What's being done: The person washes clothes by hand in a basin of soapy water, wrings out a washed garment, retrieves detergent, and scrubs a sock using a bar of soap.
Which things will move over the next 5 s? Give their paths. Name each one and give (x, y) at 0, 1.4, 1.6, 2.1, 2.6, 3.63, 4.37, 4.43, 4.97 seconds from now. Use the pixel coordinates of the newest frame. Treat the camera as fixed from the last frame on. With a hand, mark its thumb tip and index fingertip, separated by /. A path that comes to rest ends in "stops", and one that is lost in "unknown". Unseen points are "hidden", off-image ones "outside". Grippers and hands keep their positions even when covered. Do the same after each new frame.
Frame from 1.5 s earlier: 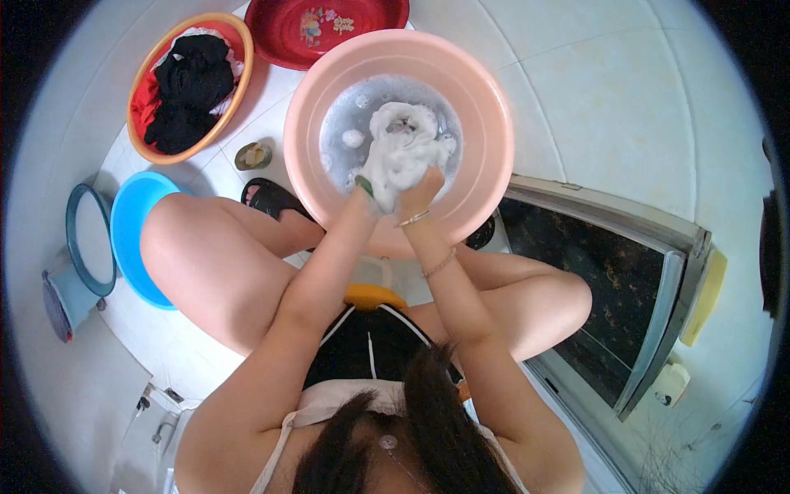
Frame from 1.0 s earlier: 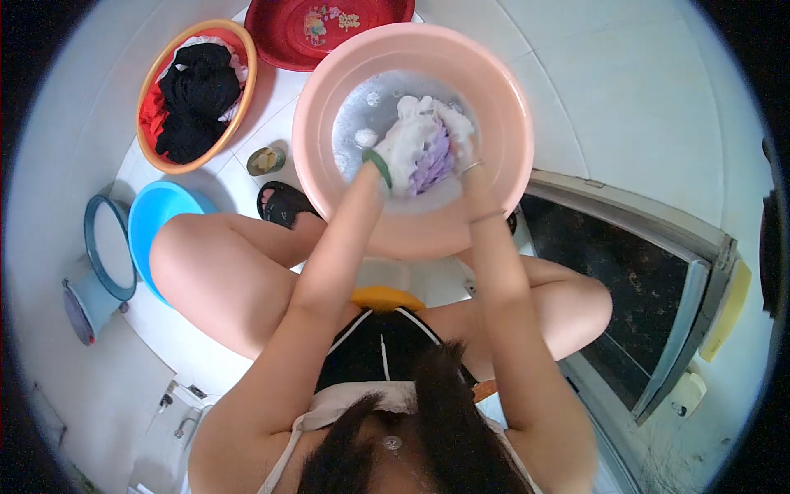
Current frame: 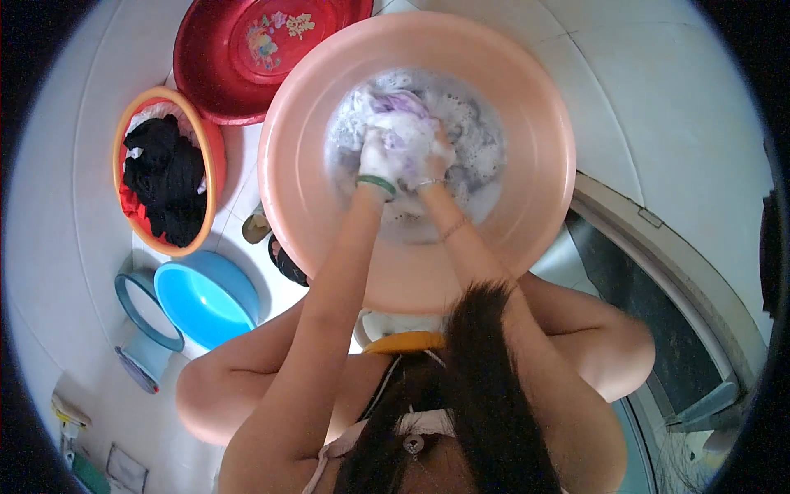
purple and white garment: (402, 133) (397, 137) (416, 163) (410, 154) (400, 160) (414, 128) (418, 135) (418, 128) (410, 120)
left hand: (397, 134)/(396, 125) (393, 107)/(380, 93) (408, 143)/(405, 130) (387, 173)/(386, 142) (363, 127)/(391, 125) (399, 133)/(377, 118) (390, 139)/(385, 128) (387, 142)/(381, 120) (389, 112)/(372, 106)
right hand: (408, 138)/(415, 130) (386, 133)/(395, 142) (398, 130)/(407, 134) (412, 143)/(421, 124) (355, 171)/(371, 184) (411, 122)/(425, 121) (438, 117)/(457, 105) (427, 131)/(449, 110) (415, 99)/(429, 95)

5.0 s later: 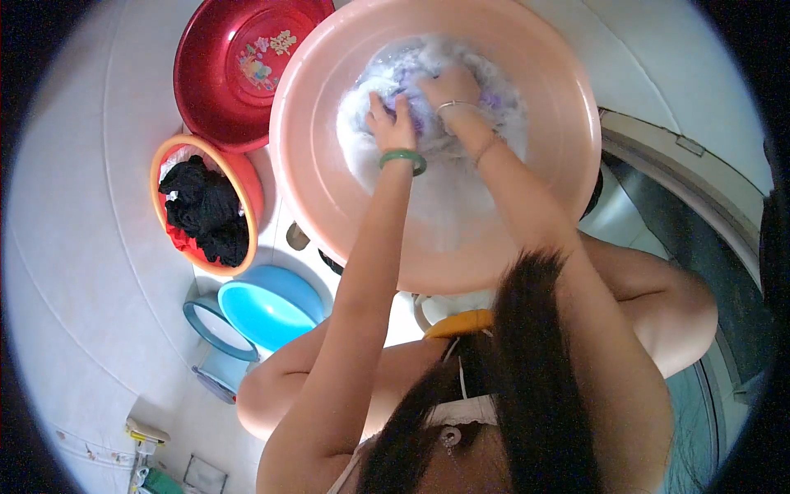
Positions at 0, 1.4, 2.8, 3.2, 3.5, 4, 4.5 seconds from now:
purple and white garment: (422, 99) (431, 110) (417, 109) (417, 138) (432, 138) (459, 126) (421, 131)
left hand: (398, 97)/(382, 95) (415, 112)/(395, 101) (406, 117)/(384, 107) (397, 120)/(415, 112) (418, 121)/(432, 120) (421, 140)/(410, 129) (382, 97)/(417, 90)
right hand: (420, 77)/(434, 69) (436, 87)/(442, 66) (421, 95)/(429, 82) (373, 176)/(381, 168) (437, 94)/(444, 93) (425, 116)/(435, 93) (379, 138)/(396, 126)

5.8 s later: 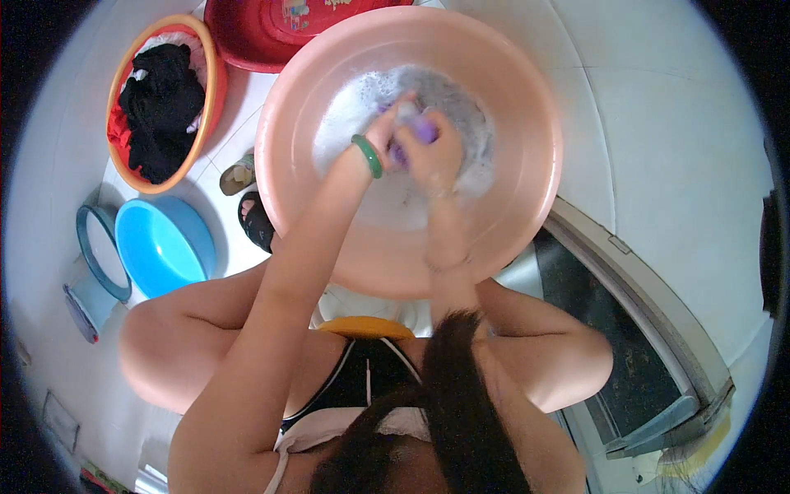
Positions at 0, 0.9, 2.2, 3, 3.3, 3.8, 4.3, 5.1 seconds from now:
purple and white garment: (415, 133) (423, 122) (420, 111) (431, 136) (440, 166) (474, 222) (484, 201) (471, 223)
left hand: (408, 103)/(427, 113) (399, 140)/(394, 117) (400, 113)/(384, 94) (405, 100)/(435, 108) (421, 114)/(442, 110) (475, 145)/(501, 154) (435, 176)/(459, 160) (494, 179)/(495, 166)
right hand: (407, 126)/(422, 123) (408, 139)/(442, 118) (445, 114)/(474, 105) (455, 124)/(452, 108) (474, 167)/(487, 135) (520, 193)/(477, 154) (528, 183)/(515, 144) (506, 207)/(491, 198)

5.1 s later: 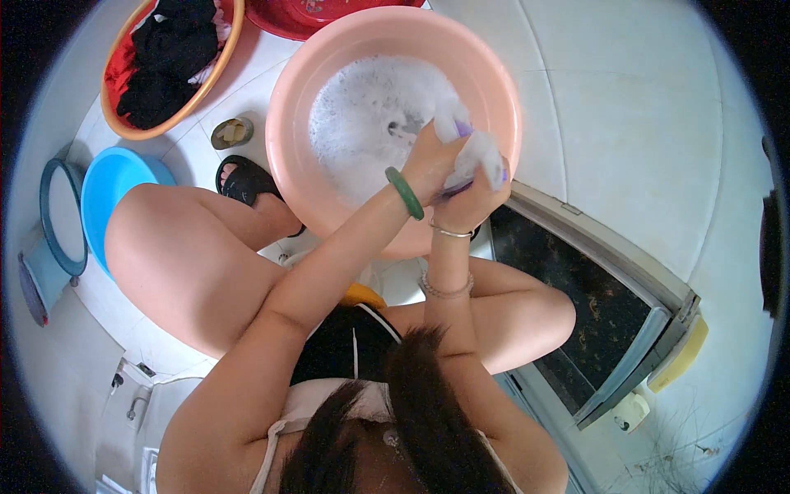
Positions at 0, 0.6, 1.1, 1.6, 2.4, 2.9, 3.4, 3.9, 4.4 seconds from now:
purple and white garment: (467, 154) (465, 159) (450, 170) (445, 170) (373, 131) (202, 8) (142, 46) (132, 50) (132, 50)
left hand: (475, 136)/(473, 131) (470, 160)/(465, 148) (445, 170)/(445, 163) (436, 175)/(439, 158) (384, 146)/(353, 107) (186, 25)/outside (179, 75)/(167, 65) (235, 140)/(218, 99) (246, 140)/(243, 114)
right hand: (486, 155)/(473, 150) (477, 143)/(457, 127) (467, 148)/(448, 129) (450, 151)/(430, 136) (400, 121)/(366, 114) outside/(212, 1) (243, 28)/(250, 9) (397, 71)/(387, 65) (376, 146)/(368, 140)

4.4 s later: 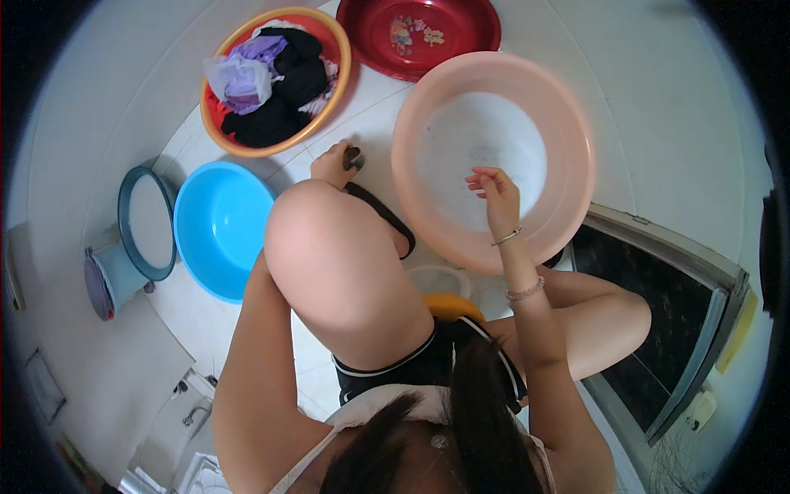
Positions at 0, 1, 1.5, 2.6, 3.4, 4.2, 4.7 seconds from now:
green soap dish with soap: (352, 158) (723, 364) (719, 373) (722, 384) stops
left hand: (356, 169)/(353, 145) (624, 198)/(625, 163) (535, 203)/(521, 190) (505, 193)/(492, 178) (498, 193)/(485, 179) (534, 34)/(523, 20) unknown
right hand: (484, 175)/(476, 170) (723, 343)/(725, 368) (724, 362)/(712, 392) unknown

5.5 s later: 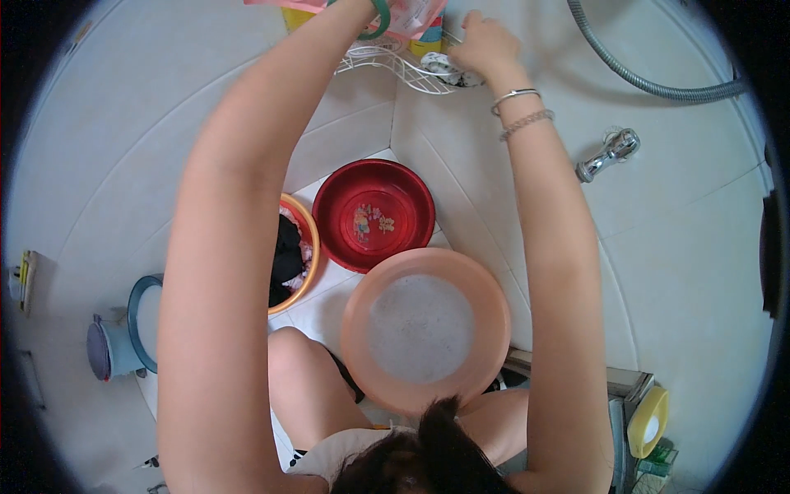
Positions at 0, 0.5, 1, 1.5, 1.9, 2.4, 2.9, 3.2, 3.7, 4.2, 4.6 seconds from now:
pink detergent pouch: (389, 12) (395, 16) (422, 44) (429, 49) hidden hidden hidden hidden hidden hidden hidden
white patterned sock: (449, 69) (441, 66) (507, 163) (465, 283) (462, 304) (432, 321) (429, 313) (430, 311) (425, 321) (421, 323) (416, 325)
white patterned sock: hidden hidden (450, 225) (470, 319) (455, 332) (408, 335) (408, 335) (408, 335) (408, 335) (408, 335) hidden
left hand: outside outside (442, 10)/(428, 19) (422, 29)/(407, 18) (431, 94)/(414, 68) (420, 318)/(415, 291) (407, 298)/(406, 301) (402, 301)/(398, 298) (423, 316)/(425, 320) (413, 320)/(417, 315) (409, 315)/(417, 315)
right hand: (449, 42)/(465, 36) (451, 49)/(456, 47) (520, 188)/(512, 166) (484, 276)/(470, 265) (468, 304)/(464, 296) (433, 311)/(430, 312) (458, 319)/(454, 312) (462, 313)/(462, 301) (432, 323)/(434, 319) (437, 317)/(432, 315) (427, 322)/(427, 318)

